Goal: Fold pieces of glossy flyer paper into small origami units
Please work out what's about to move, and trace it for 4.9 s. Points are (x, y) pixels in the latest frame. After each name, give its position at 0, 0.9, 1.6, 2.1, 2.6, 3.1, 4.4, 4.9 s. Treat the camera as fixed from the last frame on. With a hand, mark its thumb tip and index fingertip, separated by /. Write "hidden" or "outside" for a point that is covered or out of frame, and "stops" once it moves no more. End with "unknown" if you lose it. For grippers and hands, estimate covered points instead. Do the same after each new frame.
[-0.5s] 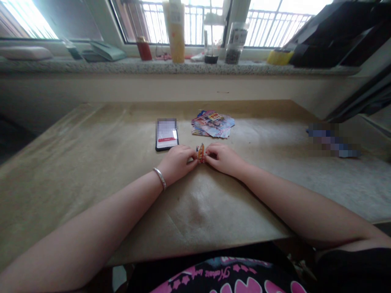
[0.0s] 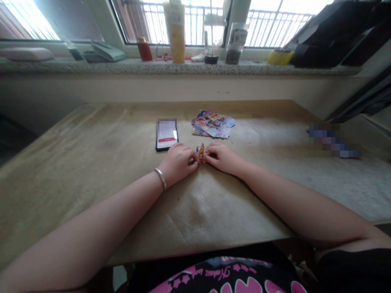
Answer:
left hand: (196, 162)/(194, 163) (198, 159)/(194, 161) (198, 160)/(198, 157) (198, 159)/(202, 155) (201, 164)/(202, 157) (201, 163)/(204, 157) (199, 164)/(202, 165) (194, 168)/(202, 166)
right hand: (204, 157)/(209, 161) (201, 156)/(205, 157) (201, 157)/(203, 152) (203, 156)/(202, 154) (202, 161)/(204, 160) (204, 162)/(204, 162) (210, 163)/(204, 166) (215, 161)/(207, 166)

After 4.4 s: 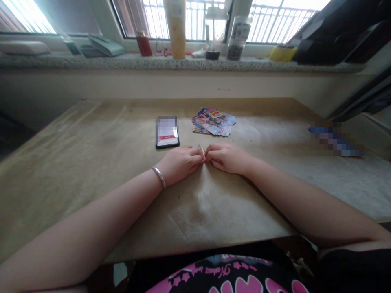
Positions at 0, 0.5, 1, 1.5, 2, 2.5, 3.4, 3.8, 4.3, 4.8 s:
left hand: (201, 162)/(204, 163) (196, 165)/(203, 164) (196, 166)/(203, 166) (198, 166)/(204, 168) (197, 162)/(202, 163) (200, 162)/(199, 162) (197, 157)/(199, 158) (195, 158)/(199, 156) (197, 159)/(202, 157) (200, 161)/(199, 160)

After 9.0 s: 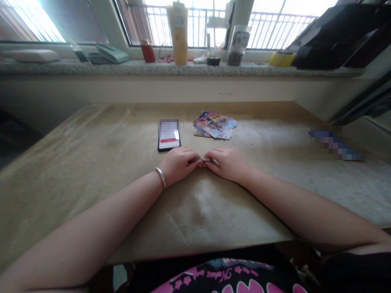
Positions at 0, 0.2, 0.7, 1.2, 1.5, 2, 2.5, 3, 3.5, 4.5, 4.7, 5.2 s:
small folded flyer paper origami unit: (204, 162) (204, 159) (203, 158) (200, 153) (197, 151) (200, 149) (199, 148) (201, 150) (200, 153) (201, 160) (201, 163) (202, 167)
left hand: (200, 162)/(197, 162) (201, 159)/(197, 161) (199, 153)/(196, 159) (202, 157)/(199, 157) (197, 155)/(198, 157) (200, 155)/(197, 157) (199, 156)/(198, 159) (200, 156)/(198, 161) (200, 154)/(198, 157) (201, 159)/(201, 162) (200, 161)/(201, 164) (205, 165)/(202, 169)
right hand: (205, 163)/(206, 162) (206, 160)/(206, 161) (205, 158)/(203, 160) (205, 155)/(204, 160) (202, 157)/(201, 160) (203, 156)/(206, 159) (203, 157)/(207, 160) (204, 159)/(209, 162) (206, 161)/(210, 164) (208, 158)/(206, 157) (207, 159)/(204, 156) (207, 162)/(205, 160)

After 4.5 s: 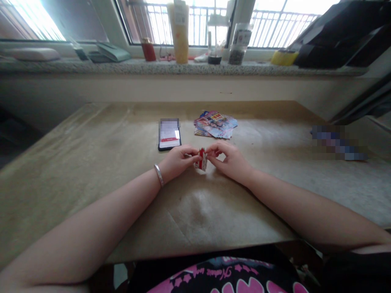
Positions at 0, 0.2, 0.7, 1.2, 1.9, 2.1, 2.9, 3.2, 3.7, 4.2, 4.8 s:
small folded flyer paper origami unit: (202, 160) (202, 162) (203, 166) (202, 170) (203, 164) (202, 162) (202, 160) (202, 159) (202, 158) (201, 157) (200, 155)
left hand: (202, 158)/(201, 161) (201, 160)/(201, 163) (206, 164)/(203, 168) (208, 167)/(201, 172) (210, 163)/(202, 165) (209, 162)/(202, 164) (208, 158)/(204, 161) (209, 157)/(203, 161) (208, 158)/(202, 162) (207, 156)/(201, 161) (205, 156)/(203, 158)
right hand: (209, 157)/(206, 156) (208, 158)/(205, 155) (207, 161)/(206, 160) (207, 165)/(207, 163) (211, 160)/(210, 162) (211, 158)/(210, 161) (210, 157)/(209, 159) (209, 157)/(209, 159) (208, 158)/(210, 162) (207, 159)/(209, 164) (203, 161)/(206, 162)

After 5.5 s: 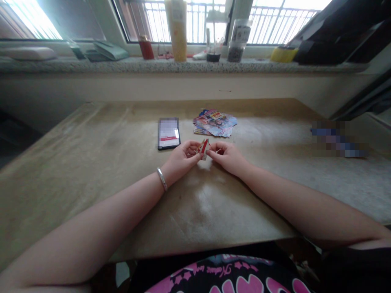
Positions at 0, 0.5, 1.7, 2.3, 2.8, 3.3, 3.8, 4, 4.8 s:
left hand: (206, 156)/(203, 147) (205, 155)/(202, 152) (202, 153)/(206, 148) (204, 149)/(204, 150) (203, 149)/(194, 153) (200, 150)/(190, 152) (202, 152)/(194, 155) (202, 151)/(195, 153) (206, 150)/(202, 152)
right hand: (205, 153)/(208, 157) (209, 148)/(208, 151) (208, 145)/(209, 148) (207, 148)/(206, 153) (210, 144)/(215, 149) (212, 143)/(220, 147) (206, 148)/(210, 147) (205, 148)/(209, 149) (204, 149)/(209, 151)

